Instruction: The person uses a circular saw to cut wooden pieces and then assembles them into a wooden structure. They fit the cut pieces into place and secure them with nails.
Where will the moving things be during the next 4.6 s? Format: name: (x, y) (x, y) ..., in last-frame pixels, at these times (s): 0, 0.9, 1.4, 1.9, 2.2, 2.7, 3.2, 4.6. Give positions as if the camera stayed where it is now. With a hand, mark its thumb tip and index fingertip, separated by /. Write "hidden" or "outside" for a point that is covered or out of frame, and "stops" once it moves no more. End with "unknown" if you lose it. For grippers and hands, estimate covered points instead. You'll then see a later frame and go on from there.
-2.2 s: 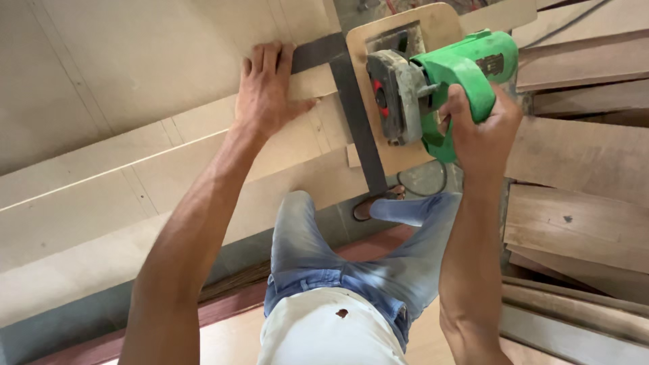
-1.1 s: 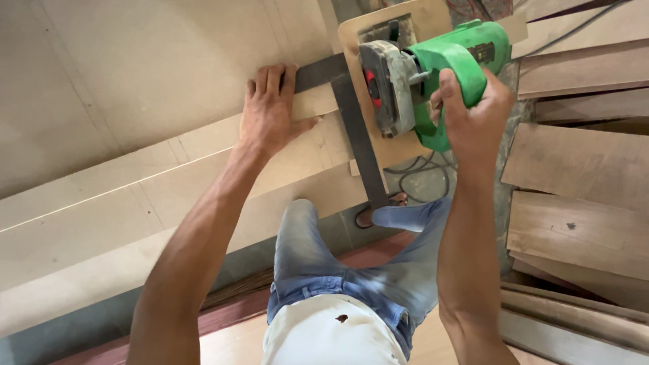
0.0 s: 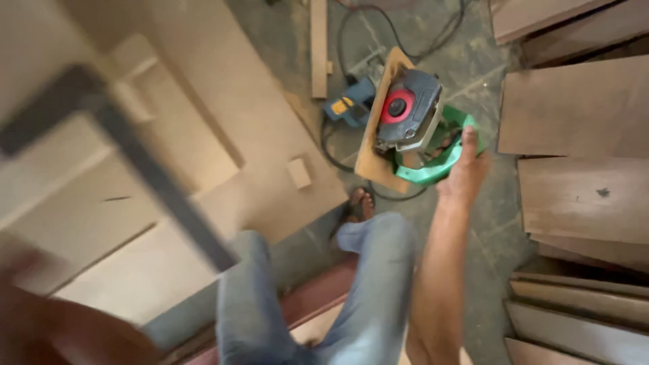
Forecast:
green circular saw: (418, 127) (442, 140) (439, 123) stops
short wooden strip: (318, 49) (288, 41) (305, 66) (242, 182) (211, 168) (194, 167) (190, 169) (194, 162)
left hand: (190, 242)/(135, 205) (301, 71)/(283, 61) (301, 100)/(288, 90) (221, 221)/(207, 196) (181, 219)/(150, 215) (185, 203)/(156, 216) (185, 199)/(155, 212) (191, 200)/(159, 208)
right hand: (470, 127)/(458, 130) (447, 169)/(443, 162) (458, 162)/(456, 155) (271, 197)/(236, 175) (223, 186)/(202, 167) (203, 180)/(179, 167) (202, 178)/(179, 165) (236, 151)/(227, 140)

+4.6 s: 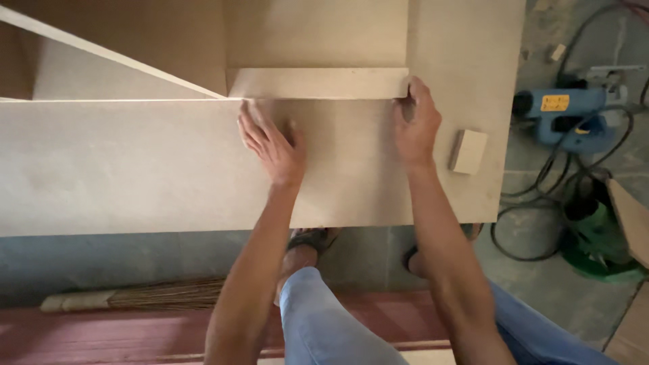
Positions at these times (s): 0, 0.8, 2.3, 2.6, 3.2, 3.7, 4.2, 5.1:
left hand: (294, 121)/(258, 101) (249, 95)/(273, 60) (240, 103)/(244, 54) (238, 103)/(244, 55) (234, 100)/(241, 51) (375, 106)/(386, 81) (376, 99)/(391, 77) (359, 105)/(375, 81)
right hand: (398, 102)/(408, 80) (393, 100)/(398, 68) (398, 100)/(401, 77) (396, 99)/(399, 81) (396, 100)/(404, 78) (397, 103)/(406, 78) (407, 98)/(409, 91) (398, 87)/(403, 79)

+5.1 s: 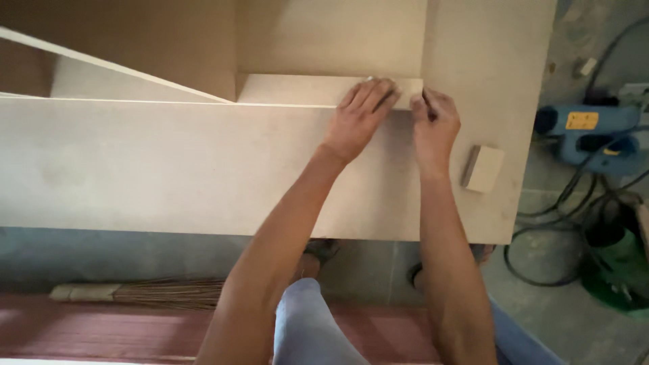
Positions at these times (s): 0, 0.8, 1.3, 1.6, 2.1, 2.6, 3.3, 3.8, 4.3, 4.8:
green circular saw: (619, 259) (619, 259) (619, 259) (619, 259) (619, 259) (619, 259) (619, 259) (619, 259) outside outside
short wooden strip: (327, 91) (338, 90) (338, 88) (340, 88) (403, 28) (403, 28) (403, 28) (403, 28) hidden hidden
left hand: (376, 113)/(393, 91) (272, 101)/(292, 81) (270, 101)/(294, 81) (278, 107)/(289, 73) (445, 111)/(447, 67) unknown
right hand: (417, 97)/(424, 89) (420, 98)/(422, 96) (421, 95)/(423, 91) (427, 99)/(436, 92) (572, 116)/(570, 103) unknown

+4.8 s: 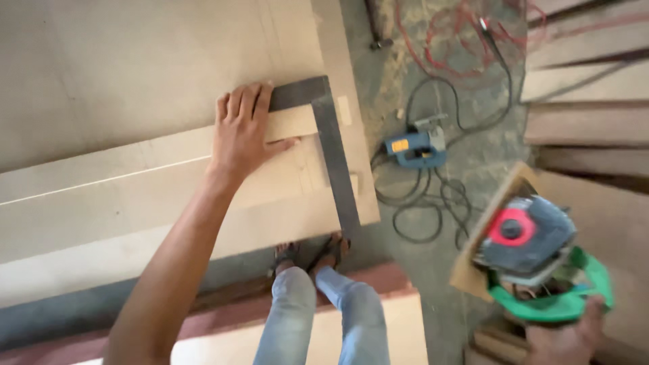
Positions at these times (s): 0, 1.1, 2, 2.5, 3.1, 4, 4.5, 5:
green circular saw: (532, 248) (428, 152) (429, 150) (426, 148) (414, 145) (418, 147) (420, 146) (445, 150)
right hand: (579, 276)/(567, 259) (438, 172)/(436, 173) (431, 165)/(430, 177) (423, 157)/(422, 166) (429, 158)/(429, 154) (428, 160)/(427, 164) (427, 157)/(428, 163) (457, 163)/(455, 163)

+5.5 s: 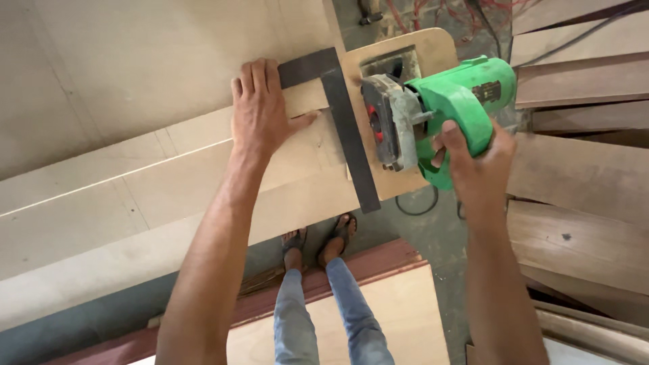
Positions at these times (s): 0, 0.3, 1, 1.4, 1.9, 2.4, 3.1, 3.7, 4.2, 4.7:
green circular saw: (428, 114) (428, 110) (426, 100) (425, 97) (426, 92) (425, 83) (448, 110) (468, 193) (472, 195) (459, 190)
black metal try square: (343, 106) (341, 107) (342, 110) (343, 114) (344, 115) (344, 114) (328, 91) (336, 64) outside (148, 29)
long wooden strip: (177, 139) (177, 139) (177, 139) (177, 139) (177, 139) (177, 139) (177, 139) (177, 139) (177, 139) (188, 110)
left hand: (314, 115)/(270, 61) (315, 116)/(269, 63) (316, 118)/(270, 64) (317, 123)/(272, 70) (318, 124)/(273, 71) (317, 126)/(273, 72) (299, 111)/(259, 54) (290, 68)/(276, 27) (176, 25)/(147, 28) (185, 133)/(165, 94)
right hand: (447, 119)/(444, 121) (448, 118)/(443, 123) (445, 105)/(443, 111) (443, 99)/(438, 105) (442, 95)/(440, 99) (442, 88)/(438, 90) (482, 122)/(477, 119) (493, 201)/(491, 204) (503, 200)/(499, 202) (488, 192)/(483, 196)

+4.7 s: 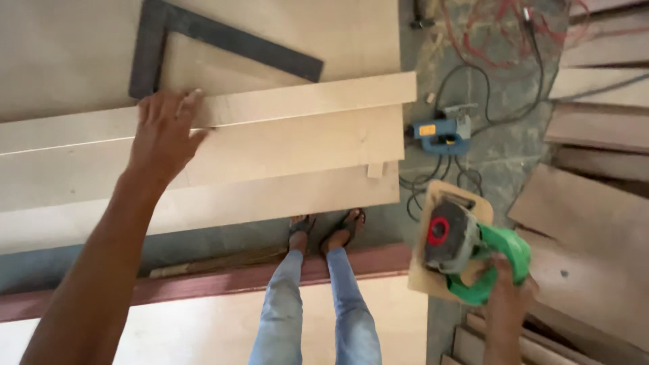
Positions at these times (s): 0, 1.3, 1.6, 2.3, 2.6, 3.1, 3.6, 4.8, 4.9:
green circular saw: (469, 245) (458, 240) (492, 226) (505, 197) (507, 195) (488, 182) (487, 171) (481, 176) (484, 178)
black metal try square: (198, 28) (198, 28) (198, 28) (348, 80) (380, 122) (383, 134) (397, 136) (395, 143) (396, 144)
long wooden strip: (218, 111) (329, 107) (344, 123) stops
left hand: (211, 135)/(199, 94) (322, 115)/(317, 78) (231, 75)/(182, 41) (292, 72)/(288, 43) (337, 94)/(338, 64) (341, 136)/(328, 70) (350, 133)/(345, 64) (349, 133)/(335, 71) (349, 133)/(335, 71)
right hand: (497, 256)/(491, 258) (492, 255)/(483, 254) (513, 259)/(510, 250) (540, 234)/(528, 226) (539, 235)/(531, 226) (510, 212)/(506, 203) (504, 201)/(503, 194) (506, 183)/(497, 189) (508, 185)/(496, 188)

